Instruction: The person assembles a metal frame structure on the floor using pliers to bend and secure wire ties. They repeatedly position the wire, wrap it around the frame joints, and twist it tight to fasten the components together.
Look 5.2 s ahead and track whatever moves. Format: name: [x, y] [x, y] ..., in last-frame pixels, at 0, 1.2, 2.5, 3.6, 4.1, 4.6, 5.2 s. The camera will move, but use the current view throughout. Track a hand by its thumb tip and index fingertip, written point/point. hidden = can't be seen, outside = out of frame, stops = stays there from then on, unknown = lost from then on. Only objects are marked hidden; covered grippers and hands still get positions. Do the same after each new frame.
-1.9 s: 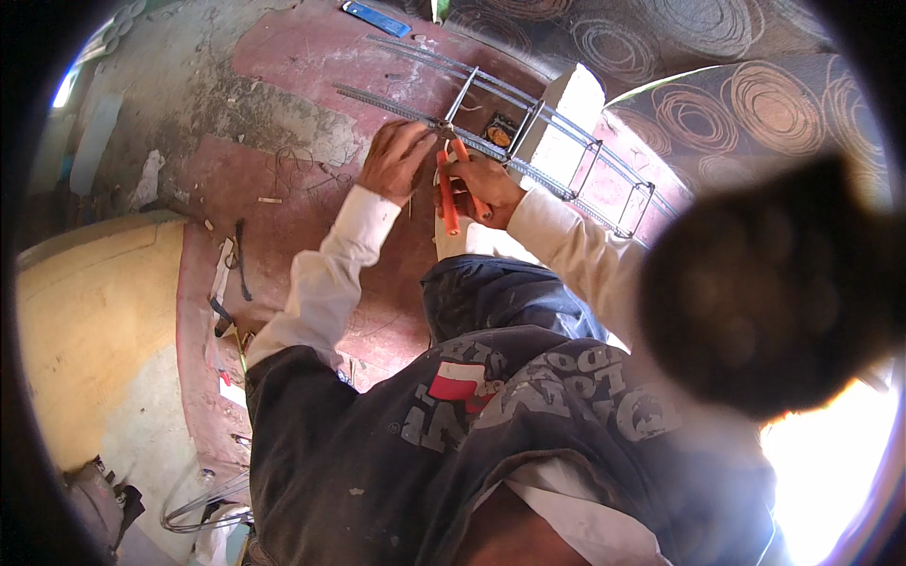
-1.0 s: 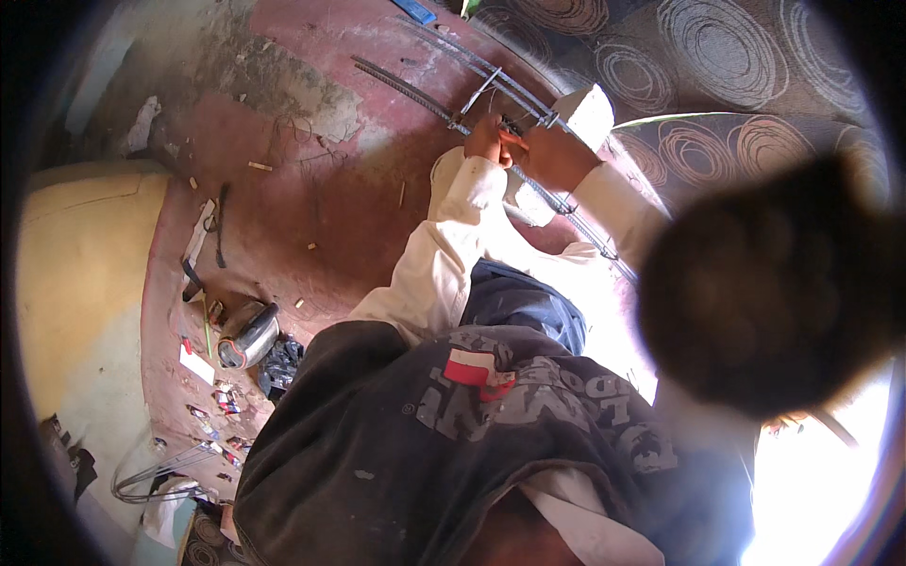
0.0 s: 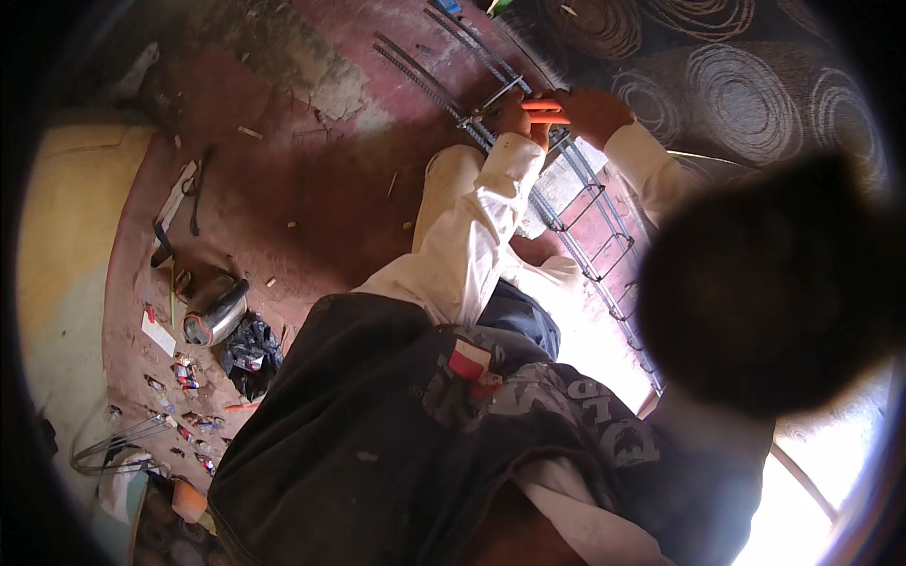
orange-handled pliers: [538, 112] [539, 108] [531, 112] [555, 168] [564, 188] [566, 222] [602, 245]
thin metal tie wire: hidden hidden hidden [470, 143] [522, 142] [529, 144] [518, 77]
left hand: [513, 89]/[527, 91] [506, 84]/[524, 88] [499, 84]/[526, 90] [470, 134]/[463, 136] [528, 158]/[527, 145] [528, 161]/[528, 158] [519, 68]/[517, 69]
right hand: [570, 112]/[560, 95] [574, 111]/[570, 99] [561, 109]/[552, 88] [590, 181]/[591, 169] [585, 217]/[593, 209] [578, 258]/[592, 241] [584, 276]/[596, 275]

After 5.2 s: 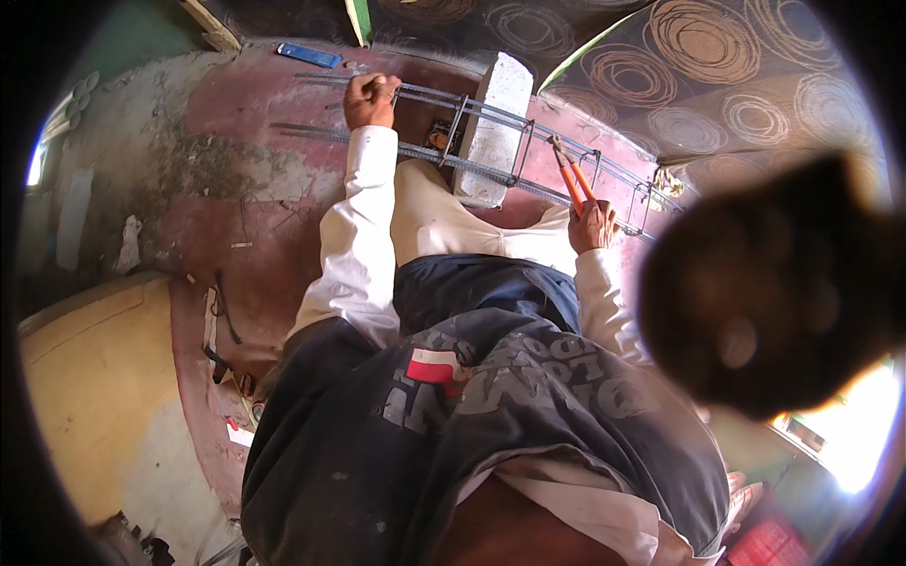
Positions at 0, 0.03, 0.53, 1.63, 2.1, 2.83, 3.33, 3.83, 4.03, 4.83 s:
orange-handled pliers: [571, 174] [571, 174] [608, 186] stops
thin metal tie wire: [388, 85] [386, 88] hidden [406, 154] [375, 148] [376, 94] [386, 98] [396, 91] [405, 85] [406, 98]
left hand: [383, 78]/[382, 80] [394, 86]/[394, 88] [462, 113]/[468, 113] [385, 155]/[388, 141] [352, 151]/[355, 143] [350, 116]/[347, 119] [364, 107]/[360, 113] [380, 96]/[376, 98] [395, 96]/[389, 98] [402, 96]/[392, 100]
right hand: [573, 213]/[585, 205] [573, 213]/[586, 206] [593, 213]/[606, 220] [435, 170]/[427, 168] [403, 185]/[400, 161] [402, 79]/[406, 70] [395, 83]/[396, 86] [406, 74]/[407, 75] [408, 67]/[410, 65] [420, 119]/[409, 107]

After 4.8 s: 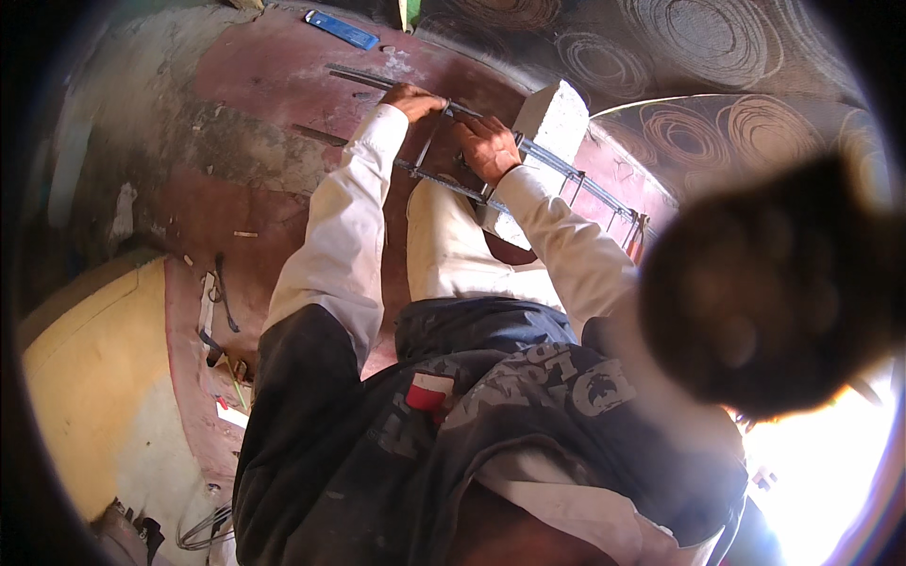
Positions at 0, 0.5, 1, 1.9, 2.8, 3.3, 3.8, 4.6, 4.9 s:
orange-handled pliers: [636, 241] [636, 241] [636, 241] [636, 241] [636, 241] [636, 241] [624, 254] [615, 155] [529, 81]
thin metal tie wire: [452, 113] [453, 115] [449, 113] [438, 95] [431, 98] [467, 85] [456, 79] [430, 84] [444, 91]
left hand: [447, 110]/[433, 108] [446, 104]/[425, 98] [449, 106]/[431, 104] [430, 99]/[426, 94] [424, 95]/[416, 82] [463, 100]/[460, 76] [457, 78]/[455, 69] [435, 82]/[436, 75] [441, 85]/[442, 79]
right hand: [464, 144]/[454, 127] [455, 125]/[465, 105] [462, 117]/[458, 102] [454, 96]/[446, 84] [454, 98]/[450, 95] [592, 140]/[603, 122] [606, 264]/[634, 258] [627, 174]/[618, 157] [547, 88]/[529, 75]

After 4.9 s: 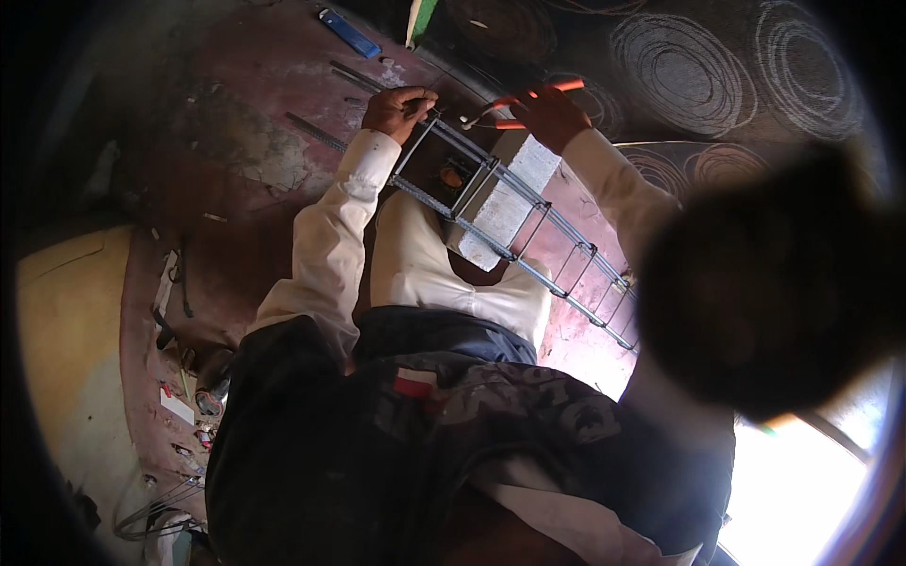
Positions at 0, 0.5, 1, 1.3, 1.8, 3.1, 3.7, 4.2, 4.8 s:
orange-handled pliers: [512, 112] [486, 99] [471, 97] [483, 96] [478, 80] [461, 76] [467, 83] [521, 112] [581, 274]
thin metal tie wire: [433, 109] [432, 112] hidden hidden hidden hidden [434, 89] [435, 87] [486, 237]
left hand: [432, 103]/[434, 97] [431, 101]/[434, 96] [486, 107]/[450, 61] [502, 97]/[488, 80] [508, 90]/[487, 77] [495, 94]/[488, 97] [432, 40]/[448, 55] [418, 46]/[431, 48] [474, 238]/[489, 232]
right hand: [528, 120]/[513, 106] [507, 97]/[482, 90] [508, 106]/[495, 88] [513, 102]/[493, 86] [524, 77]/[513, 67] [504, 65]/[478, 51] [500, 65]/[491, 58] [553, 122]/[559, 115] [552, 293]/[569, 292]

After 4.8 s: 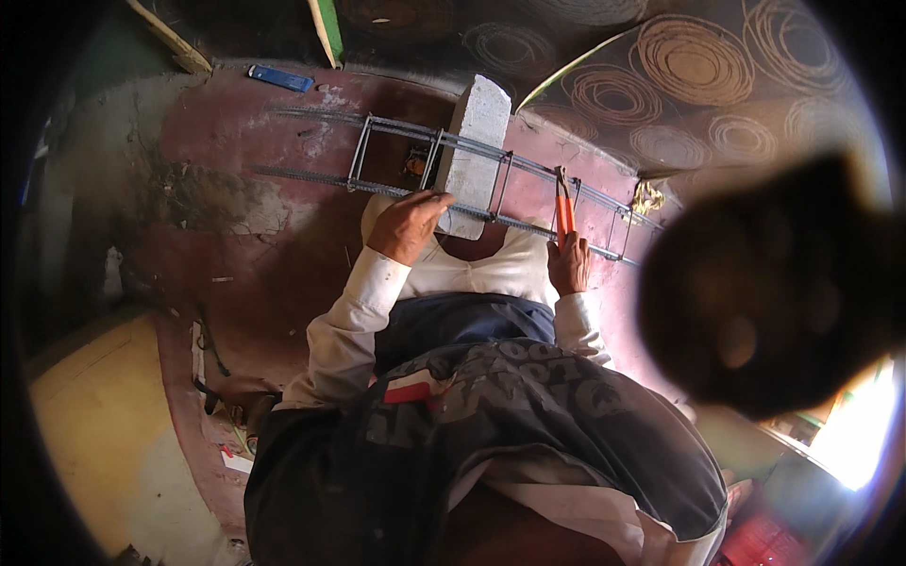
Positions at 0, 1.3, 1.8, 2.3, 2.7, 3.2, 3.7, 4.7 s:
orange-handled pliers: [565, 209] [597, 179] stops
thin metal tie wire: [447, 202] [423, 130] [432, 123] [429, 136] [432, 124] [442, 136] [430, 133] [433, 136]
left hand: [437, 208]/[449, 196] [399, 152]/[403, 147] [417, 143]/[412, 146] [423, 141]/[415, 146] [415, 140]/[410, 146] [435, 133]/[417, 135] [417, 144]/[412, 140] [423, 145]/[414, 141]
right hand: [553, 243]/[571, 236] [430, 117]/[431, 107] [436, 105]/[444, 104] [447, 129]/[445, 120] [449, 123]/[447, 114] [452, 150]/[451, 140] [444, 127]/[443, 120] [444, 132]/[444, 121]

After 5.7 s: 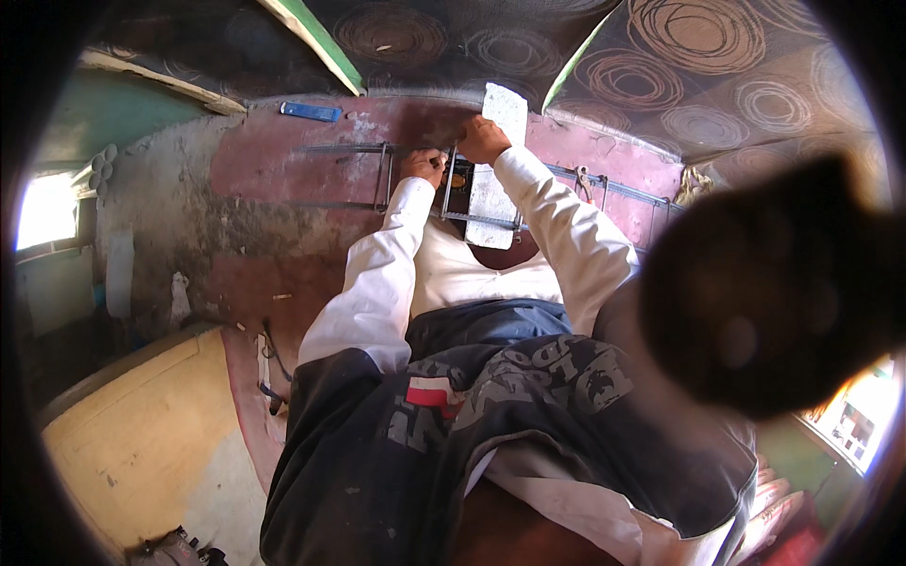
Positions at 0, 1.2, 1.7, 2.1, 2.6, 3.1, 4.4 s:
thin metal tie wire: [453, 146] [461, 153] [462, 148] [458, 142] [464, 127] hidden hidden
left hand: [442, 157]/[439, 158] [457, 155]/[437, 155] [459, 152]/[437, 157] [458, 156]/[441, 157] [452, 129]/[458, 120] [463, 124]/[468, 120] [483, 141]/[471, 119]
right hand: [461, 142]/[464, 133] [472, 159]/[462, 150] [473, 161]/[472, 158] [459, 141]/[447, 131] [473, 150]/[466, 141] [470, 149]/[458, 144] [569, 211]/[590, 195]

